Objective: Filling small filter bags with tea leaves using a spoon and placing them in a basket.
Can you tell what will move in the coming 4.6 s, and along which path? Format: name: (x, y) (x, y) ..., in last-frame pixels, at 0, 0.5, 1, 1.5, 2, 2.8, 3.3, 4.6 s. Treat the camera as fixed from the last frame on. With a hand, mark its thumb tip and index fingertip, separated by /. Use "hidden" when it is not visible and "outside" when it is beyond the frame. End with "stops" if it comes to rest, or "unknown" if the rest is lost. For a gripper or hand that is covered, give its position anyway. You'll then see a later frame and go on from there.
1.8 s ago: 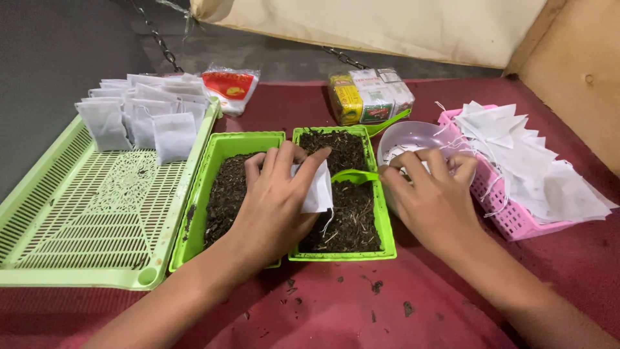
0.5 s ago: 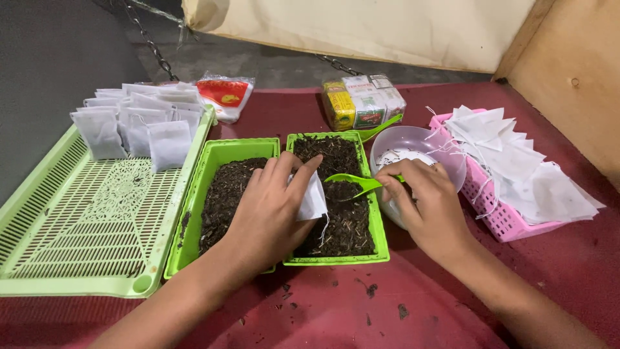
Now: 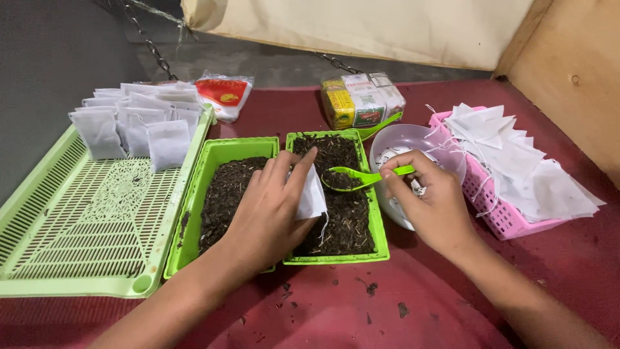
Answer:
green plastic spoon: (366, 178) (368, 175) (375, 188) (361, 201) (350, 207) (354, 185) (380, 196) (380, 196)
white drawstring filter bag: (311, 196) (310, 194) (313, 199) (319, 209) (325, 220) (297, 198) (319, 233) (340, 188)
left hand: (315, 218)/(314, 151) (315, 217)/(315, 171) (318, 224)/(319, 174) (324, 235)/(325, 185) (332, 242)/(343, 197) (299, 179)/(333, 167) (314, 222)/(358, 175) (343, 222)/(352, 202)
right hand: (388, 174)/(385, 173) (398, 167)/(385, 171) (409, 171)/(392, 169) (382, 198)/(368, 187) (357, 211)/(352, 205) (375, 188)/(382, 188) (349, 237)/(345, 202) (367, 201)/(374, 205)

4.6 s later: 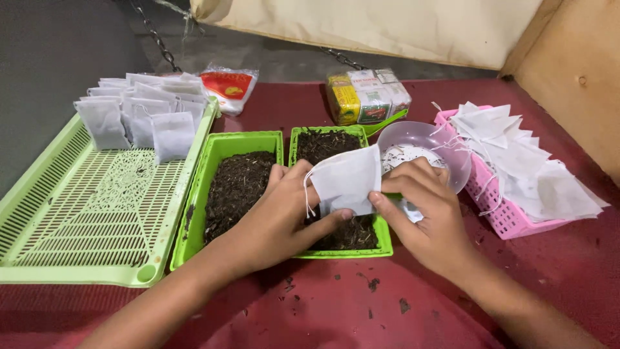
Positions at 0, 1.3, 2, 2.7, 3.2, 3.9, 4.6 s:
white drawstring filter bag: (347, 181) (421, 151) stops
left hand: (350, 215)/(359, 195) (392, 141)/(387, 126) (377, 125)/(374, 126) (366, 111)/(364, 110) (347, 185)/(340, 153) (337, 203)/(337, 167) (340, 211)/(342, 177)
right hand: (373, 195)/(380, 199) (466, 147)/(466, 146) (478, 127)/(480, 115) (479, 121)/(473, 142) (458, 131)/(456, 125) (446, 163)/(456, 163) (429, 168)/(434, 180)

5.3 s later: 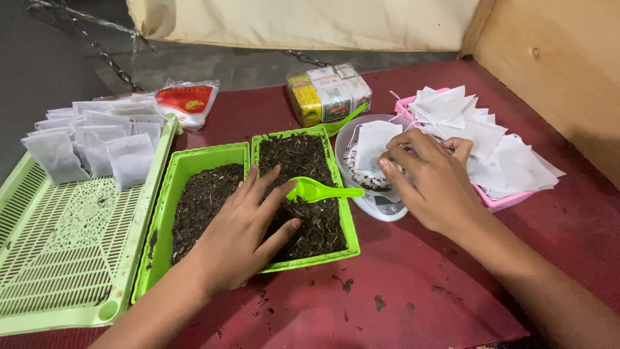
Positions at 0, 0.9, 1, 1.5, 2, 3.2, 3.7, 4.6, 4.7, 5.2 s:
white drawstring filter bag: (376, 146) (376, 146) (376, 146) (376, 146) (376, 146) (380, 144) (385, 144) (322, 161) (300, 158) (133, 148)
left hand: (295, 224)/(297, 185) (296, 225)/(296, 179) (297, 225)/(295, 179) (296, 223)/(296, 180) (296, 223)/(295, 181) (377, 165)/(370, 151) (369, 147)/(366, 148) (301, 168)/(296, 145) (274, 172)/(268, 153) (110, 158)/(97, 138)
right hand: (385, 162)/(387, 168) (388, 162)/(376, 166) (387, 163)/(376, 165) (383, 167)/(375, 165) (383, 166)/(376, 166) (385, 167)/(395, 162) (394, 159)/(400, 158) (339, 166)/(340, 147) (319, 163)/(317, 150) (159, 160)/(154, 151)

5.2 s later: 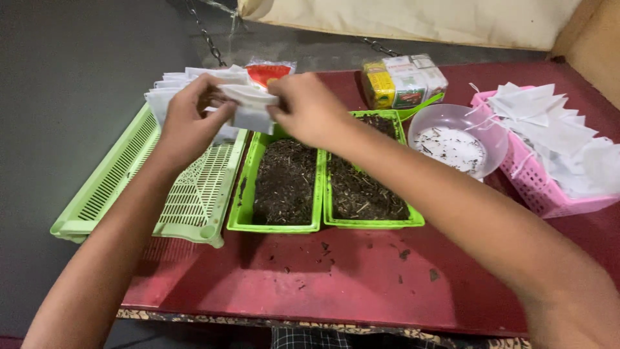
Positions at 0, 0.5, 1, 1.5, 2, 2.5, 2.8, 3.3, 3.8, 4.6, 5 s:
white drawstring filter bag: (249, 107) (190, 129) (198, 125) (195, 120) (197, 121) (203, 118) stops
white drawstring filter bag: hidden hidden hidden hidden hidden hidden hidden hidden (590, 149) (458, 97) (389, 133)
left hand: (238, 110)/(231, 93) (187, 127)/(189, 122) (184, 126)/(186, 123) (183, 125)/(170, 121) (198, 137)/(187, 136) (197, 120)/(190, 119) (233, 121)/(228, 117) (541, 147)/(536, 133) (560, 144)/(572, 121) (446, 121)/(442, 124) (395, 153)/(381, 159)
right hand: (274, 117)/(271, 109) (208, 128)/(209, 121) (222, 119)/(213, 104) (235, 106)/(222, 97) (233, 110)/(221, 98) (261, 73)/(264, 45) (400, 71)/(407, 58) outside (599, 133)/(604, 135) (489, 132)/(507, 119) (389, 174)/(409, 151)

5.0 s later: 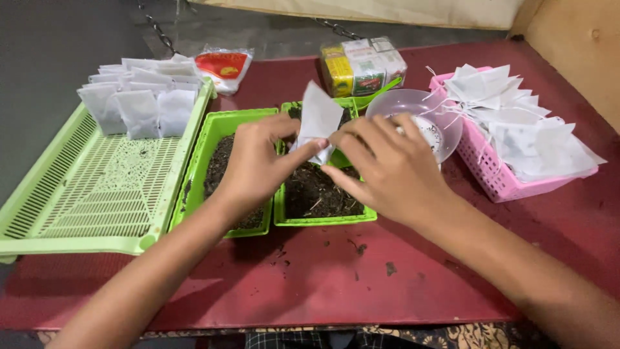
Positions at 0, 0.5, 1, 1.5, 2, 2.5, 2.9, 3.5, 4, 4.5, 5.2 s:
white drawstring filter bag: (318, 120) (319, 146) (306, 185) (310, 163) (305, 162) (311, 164) (316, 177) (322, 179) (319, 190) (320, 170) (313, 180)
left hand: (325, 142)/(313, 149) (324, 179)/(313, 141) (314, 185)/(319, 148) (331, 203)/(312, 138) (319, 179)/(301, 169) (319, 180)/(310, 173) (335, 200)/(329, 147) (322, 199)/(329, 147) (326, 217)/(322, 156) (292, 181)/(309, 133) (316, 206)/(322, 140)
right hand: (323, 165)/(340, 139) (347, 167)/(348, 152) (327, 185)/(327, 172) (333, 174)/(345, 168) (328, 178)/(329, 179) (340, 170)/(332, 170) (337, 176)/(332, 176) (340, 177)/(334, 167) (334, 185)/(327, 178) (346, 165)/(333, 158) (332, 187)/(323, 177)

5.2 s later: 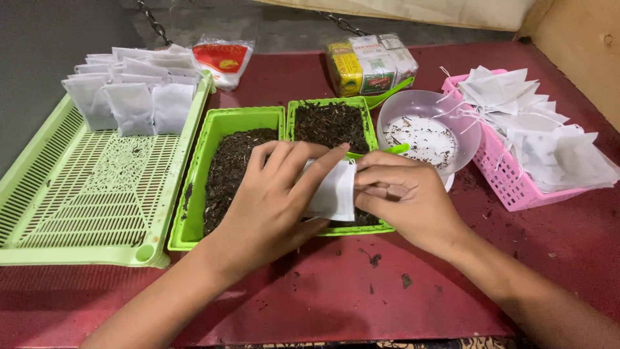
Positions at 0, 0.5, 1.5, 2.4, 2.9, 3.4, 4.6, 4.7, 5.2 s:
green plastic spoon: (367, 155) (367, 155) (367, 155) (376, 156) (368, 177) (370, 174) (379, 150) (381, 148) (385, 152)
white drawstring filter bag: (331, 190) (334, 179) (317, 176) (310, 169) stops
left hand: (334, 218)/(346, 148) (301, 195)/(328, 136) (322, 201)/(329, 144) (317, 190)/(319, 133) (319, 192)/(320, 134) (318, 193)/(323, 134) (317, 190)/(316, 140) (316, 190)/(317, 139) (318, 195)/(316, 136)
right hand: (351, 197)/(341, 187) (360, 186)/(351, 171) (377, 151)/(384, 139) (392, 153)/(387, 153) (375, 172)/(389, 189) (387, 163)/(374, 159) (399, 139)/(388, 137) (403, 138)/(390, 136) (418, 136)/(402, 136)

